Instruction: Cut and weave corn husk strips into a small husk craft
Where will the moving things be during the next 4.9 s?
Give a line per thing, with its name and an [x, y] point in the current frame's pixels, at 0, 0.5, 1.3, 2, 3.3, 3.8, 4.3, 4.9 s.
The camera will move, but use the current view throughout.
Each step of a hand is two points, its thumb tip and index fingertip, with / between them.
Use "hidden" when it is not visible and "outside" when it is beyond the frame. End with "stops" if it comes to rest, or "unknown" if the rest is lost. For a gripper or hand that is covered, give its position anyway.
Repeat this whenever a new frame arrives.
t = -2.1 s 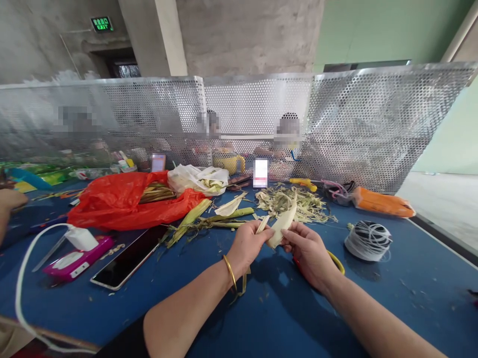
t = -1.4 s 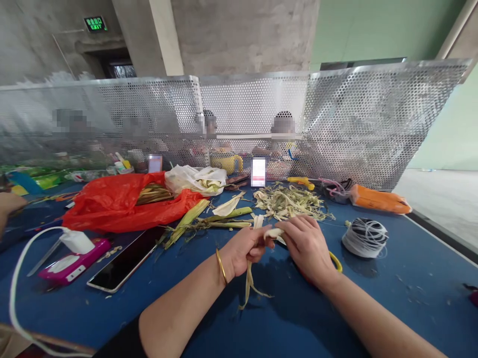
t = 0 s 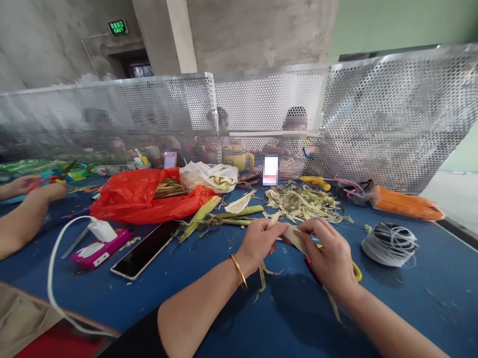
bunch of narrow corn husk strips: [273, 221] [268, 218] [241, 197] [211, 185] [244, 197] [251, 207] [255, 208] [273, 226]
wide pale corn husk: [294, 240] [294, 236] [265, 210] [241, 183] [276, 210] [277, 219] [283, 226] [299, 249]
long narrow corn husk strip: hidden hidden [365, 222] [327, 231] hidden hidden hidden [360, 235]
left hand: [289, 222]/[288, 240] [281, 221]/[284, 234] [246, 200]/[248, 210] [224, 184]/[226, 194] [252, 199]/[249, 217] [260, 207]/[254, 223] [263, 209]/[257, 226] [290, 228]/[274, 240]
right hand: [302, 230]/[300, 236] [305, 227]/[306, 230] [378, 199]/[383, 205] [340, 206]/[344, 214] [295, 242]/[293, 244] [291, 238]/[288, 238] [329, 221]/[325, 226] [290, 230]/[301, 240]

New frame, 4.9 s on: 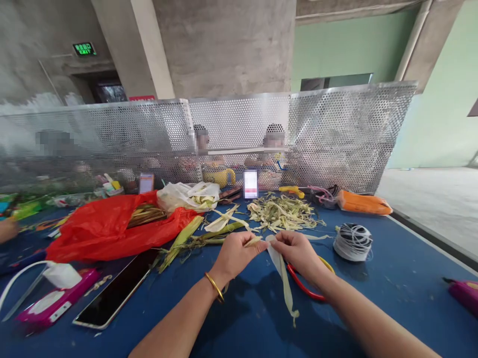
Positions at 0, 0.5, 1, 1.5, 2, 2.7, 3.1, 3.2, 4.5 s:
bunch of narrow corn husk strips: [252, 241] [245, 234] [256, 208] [279, 229] [275, 271] [263, 237] [257, 237] stops
wide pale corn husk: [277, 259] [286, 237] [314, 217] [311, 216] [305, 222] [278, 262] [271, 261] [273, 263] [270, 265]
left hand: [267, 240]/[255, 254] [253, 234]/[243, 246] [263, 210]/[256, 223] [300, 240]/[294, 244] [273, 254]/[271, 265] [281, 234]/[275, 234] [271, 237]/[272, 245] [271, 239]/[272, 249] [267, 235]/[267, 248]
right hand: [269, 242]/[279, 250] [287, 222]/[293, 233] [324, 203]/[323, 211] [319, 205]/[321, 214] [316, 209]/[317, 214] [274, 236]/[281, 239] [273, 237]/[276, 240] [273, 236]/[275, 241] [269, 240]/[274, 241]

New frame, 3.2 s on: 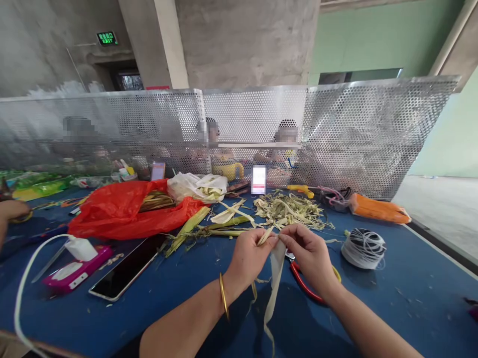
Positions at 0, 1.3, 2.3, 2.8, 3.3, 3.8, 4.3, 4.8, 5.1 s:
left hand: [277, 237]/[277, 247] [273, 233]/[271, 245] [272, 234]/[266, 248] [270, 232]/[264, 246] [272, 232]/[268, 246] [275, 234]/[274, 243] [274, 233]/[268, 248] [269, 229]/[262, 244] [270, 231]/[265, 244]
right hand: [280, 234]/[281, 239] [275, 238]/[280, 239] [279, 240]/[282, 248] [275, 240]/[280, 247] [277, 239]/[282, 246] [278, 237]/[283, 243] [279, 240]/[281, 247] [272, 240]/[278, 245] [274, 240]/[279, 247]

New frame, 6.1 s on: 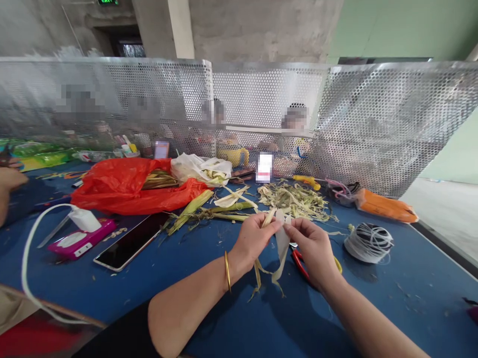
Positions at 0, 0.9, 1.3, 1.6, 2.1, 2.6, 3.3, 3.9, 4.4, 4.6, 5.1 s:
bunch of narrow corn husk strips: [268, 218] [270, 219] [267, 219] [268, 219] [269, 220] [272, 220] [268, 219] [269, 221] [256, 213] [251, 210] [233, 200]
wide pale corn husk: [282, 239] [283, 232] [283, 232] [286, 232] [284, 233] [285, 233] [285, 232] [281, 230] [298, 223] [320, 209] [364, 195]
left hand: [284, 221]/[277, 229] [291, 224]/[281, 231] [290, 225]/[282, 230] [293, 229]/[281, 232] [289, 231]/[276, 235] [288, 232]/[277, 236] [290, 232]/[278, 236] [283, 232]/[276, 234] unknown
right hand: [284, 224]/[287, 232] [283, 225]/[285, 233] [285, 225]/[284, 231] [285, 224]/[285, 233] [283, 225]/[286, 236] [282, 226]/[283, 236] [284, 226]/[279, 230] [286, 225]/[290, 231] [315, 211]/[311, 216] [320, 209]/[321, 219] [356, 199]/[357, 208]

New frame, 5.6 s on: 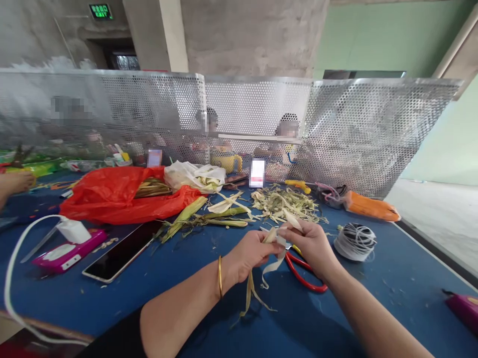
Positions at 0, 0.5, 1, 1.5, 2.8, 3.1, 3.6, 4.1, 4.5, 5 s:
bunch of narrow corn husk strips: [270, 237] [265, 224] [272, 227] [263, 259] [270, 245] [270, 246] [270, 250] [271, 248] stops
wide pale corn husk: [285, 237] [288, 239] [283, 247] [283, 254] [285, 256] [284, 255] [283, 255] [289, 250] [284, 252] [284, 255]
left hand: [287, 248]/[279, 249] [278, 226]/[279, 237] [282, 227]/[288, 250] [286, 234]/[286, 254] [281, 231]/[286, 247] [282, 230]/[288, 251] [282, 231]/[288, 248] [284, 231]/[291, 243] [280, 229]/[288, 240] [282, 229]/[287, 239]
right hand: [278, 231]/[280, 232] [290, 220]/[294, 228] [279, 229]/[282, 236] [279, 228]/[286, 237] [281, 229]/[284, 233] [281, 228]/[286, 233] [281, 228]/[285, 232] [283, 227]/[288, 231] [278, 230]/[284, 234] [278, 229]/[283, 235]

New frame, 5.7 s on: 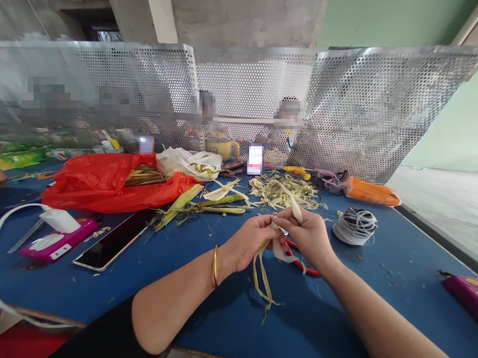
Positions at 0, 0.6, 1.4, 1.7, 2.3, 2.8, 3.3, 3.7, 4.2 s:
bunch of narrow corn husk strips: [264, 245] [263, 210] [258, 208] [261, 213] [237, 199] [259, 209] [267, 216] [267, 216] [266, 212]
wide pale corn husk: [279, 245] [292, 205] [269, 210] [278, 230] [263, 212] [274, 230] [280, 240] [277, 243] [270, 242]
left hand: [286, 234]/[286, 231] [271, 210]/[272, 223] [279, 212]/[274, 217] [283, 215]/[276, 227] [253, 197]/[252, 207] [277, 210]/[273, 224] [286, 222]/[282, 235] [288, 224]/[279, 236] [273, 216]/[273, 227]
right hand: [275, 217]/[279, 223] [275, 213]/[275, 210] [273, 219]/[267, 212] [278, 214]/[279, 218] [329, 215]/[331, 222] [314, 193]/[315, 189] [283, 218]/[278, 212] [283, 217]/[282, 218] [282, 217]/[283, 211]

